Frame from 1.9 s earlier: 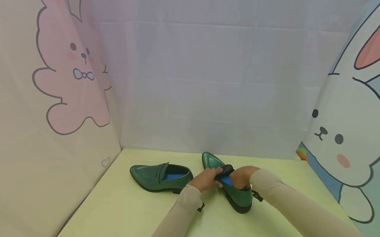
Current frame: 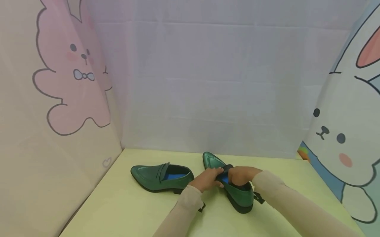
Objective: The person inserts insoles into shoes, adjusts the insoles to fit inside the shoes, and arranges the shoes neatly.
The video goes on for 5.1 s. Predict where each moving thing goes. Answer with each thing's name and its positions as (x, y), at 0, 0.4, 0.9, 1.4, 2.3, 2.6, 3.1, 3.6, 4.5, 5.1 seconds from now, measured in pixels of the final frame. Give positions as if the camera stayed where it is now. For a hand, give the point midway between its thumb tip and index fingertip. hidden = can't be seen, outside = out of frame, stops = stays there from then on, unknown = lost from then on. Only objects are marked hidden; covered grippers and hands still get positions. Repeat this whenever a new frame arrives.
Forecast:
left hand: (223, 177) (223, 177) (223, 177) (223, 177) (227, 179) (218, 175) (215, 178) (216, 179) (218, 180) (201, 163)
right hand: (231, 183) (230, 171) (234, 182) (238, 172) (234, 171) (233, 167) (231, 168) (229, 168) (223, 170) (220, 174)

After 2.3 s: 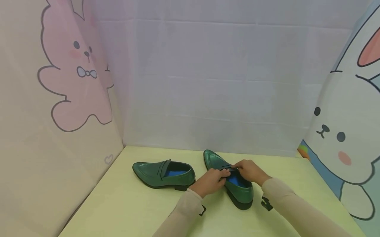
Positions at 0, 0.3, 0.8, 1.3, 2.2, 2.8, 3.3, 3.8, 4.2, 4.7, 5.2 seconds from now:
green leather loafer: (230, 182) (230, 181) (230, 181) (230, 181) (229, 182) (228, 181) (228, 181) (227, 177) (216, 161) (189, 152) (177, 151)
left hand: (228, 176) (218, 172) (216, 175) (216, 176) (218, 177) (201, 160) (168, 158) (153, 159) (147, 158) (145, 159) (143, 161)
right hand: (235, 168) (234, 164) (231, 165) (230, 165) (223, 168) (221, 171) (222, 172) (221, 169) (213, 158) (189, 150) (177, 150)

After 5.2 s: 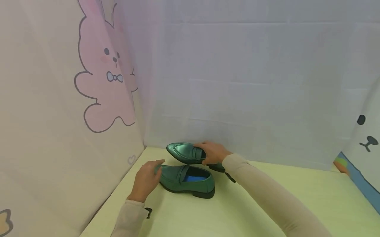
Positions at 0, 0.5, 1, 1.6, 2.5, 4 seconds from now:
green leather loafer: (197, 155) (192, 155) (190, 155) (189, 157) (187, 159) hidden
right hand: (197, 155) (192, 154) (191, 154) (190, 155) (189, 158) unknown

